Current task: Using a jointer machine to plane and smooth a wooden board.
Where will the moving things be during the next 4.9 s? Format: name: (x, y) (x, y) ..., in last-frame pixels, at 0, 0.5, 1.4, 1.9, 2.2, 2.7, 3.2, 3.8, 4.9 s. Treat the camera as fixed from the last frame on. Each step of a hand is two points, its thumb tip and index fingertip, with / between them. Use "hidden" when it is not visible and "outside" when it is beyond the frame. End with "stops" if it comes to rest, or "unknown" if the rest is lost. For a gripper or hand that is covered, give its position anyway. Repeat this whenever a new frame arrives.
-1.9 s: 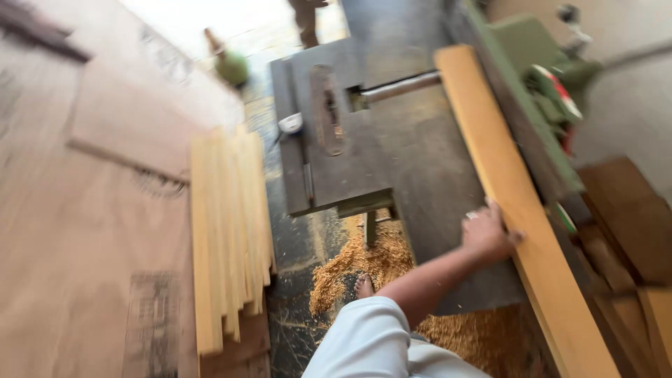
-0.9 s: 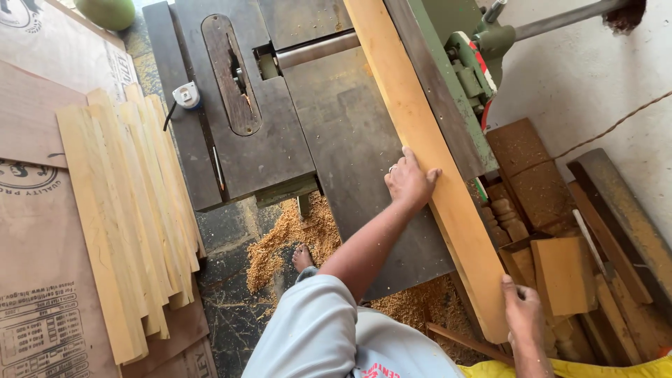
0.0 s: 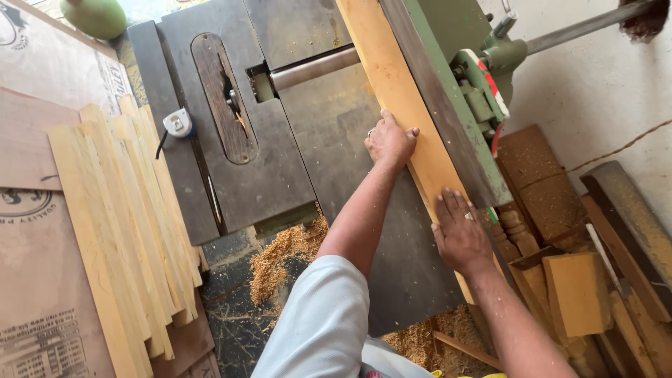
long light wooden board: (399, 89) (380, 61) (363, 24) outside outside outside outside (201, 22) (242, 159)
white tape measure: (177, 124) (177, 124) (177, 124) (177, 124) (177, 124) (177, 124) (177, 124) (177, 124) (218, 247)
left hand: (415, 130)/(381, 111) (388, 124)/(371, 101) (198, 151)/(158, 148) (209, 162)/(164, 160) (209, 163)/(165, 161) (211, 170)/(167, 166) (215, 172)/(174, 170) (182, 136)/(160, 120) (216, 248)/(228, 217)
right hand: (435, 224)/(440, 193) (420, 188)/(426, 159) (384, 90)/(390, 64) (358, 40)/(363, 15) (348, 16)/outside outside outside (230, 136)/(232, 105) (236, 245)/(233, 227)

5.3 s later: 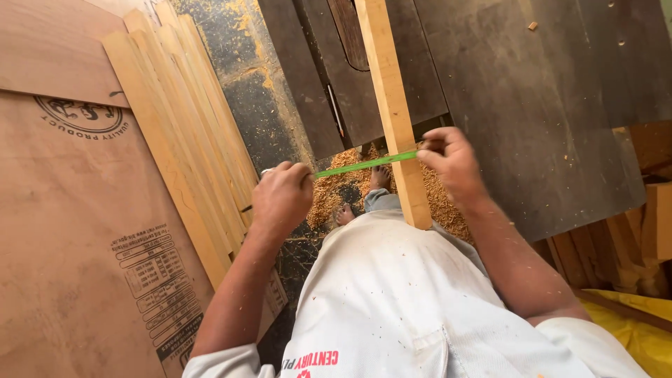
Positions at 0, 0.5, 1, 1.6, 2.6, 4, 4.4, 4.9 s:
long light wooden board: (382, 63) (382, 63) (377, 16) outside (354, 40) (532, 204) (610, 195) (651, 176)
white tape measure: (281, 176) (276, 179) (301, 126) (328, 66) stops
left hand: (311, 179)/(309, 179) (294, 174)/(292, 174) (326, 106)/(317, 108) (413, 174)/(394, 164) (389, 192)/(382, 191) (536, 208)/(503, 184) (671, 198)/(632, 164) (670, 150)/(635, 123)
right hand: (420, 151)/(424, 139) (415, 150)/(418, 148) (407, 203)/(422, 160) (396, 216)/(422, 169) (517, 127)/(559, 107) (633, 375)/(636, 361) outside/(616, 367) unknown

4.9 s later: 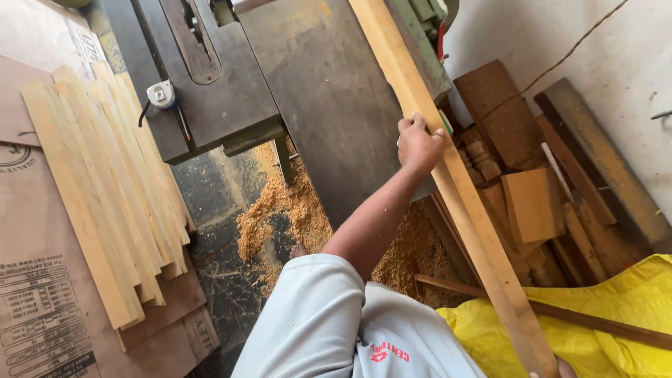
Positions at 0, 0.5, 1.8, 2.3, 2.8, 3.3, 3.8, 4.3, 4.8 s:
long light wooden board: (441, 158) (432, 137) outside outside outside outside outside outside outside
left hand: (441, 133)/(417, 115) (431, 109)/(410, 94) (382, 15)/(369, 11) (379, 55)/(374, 41) (257, 89)/(249, 74) (261, 96)/(251, 83) (271, 106)/(256, 85) (266, 81)/(265, 79) (171, 53)/(257, 49)

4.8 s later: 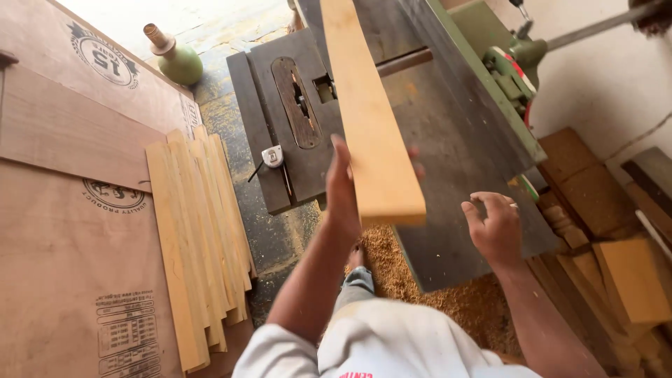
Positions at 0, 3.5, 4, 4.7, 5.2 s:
long light wooden board: (362, 94) (504, 184) (473, 143) (447, 106) (436, 90)
left hand: (330, 139)/(395, 134) (495, 142)/(478, 145) (469, 108)/(455, 112) (467, 117)/(449, 111) (463, 116)/(448, 111)

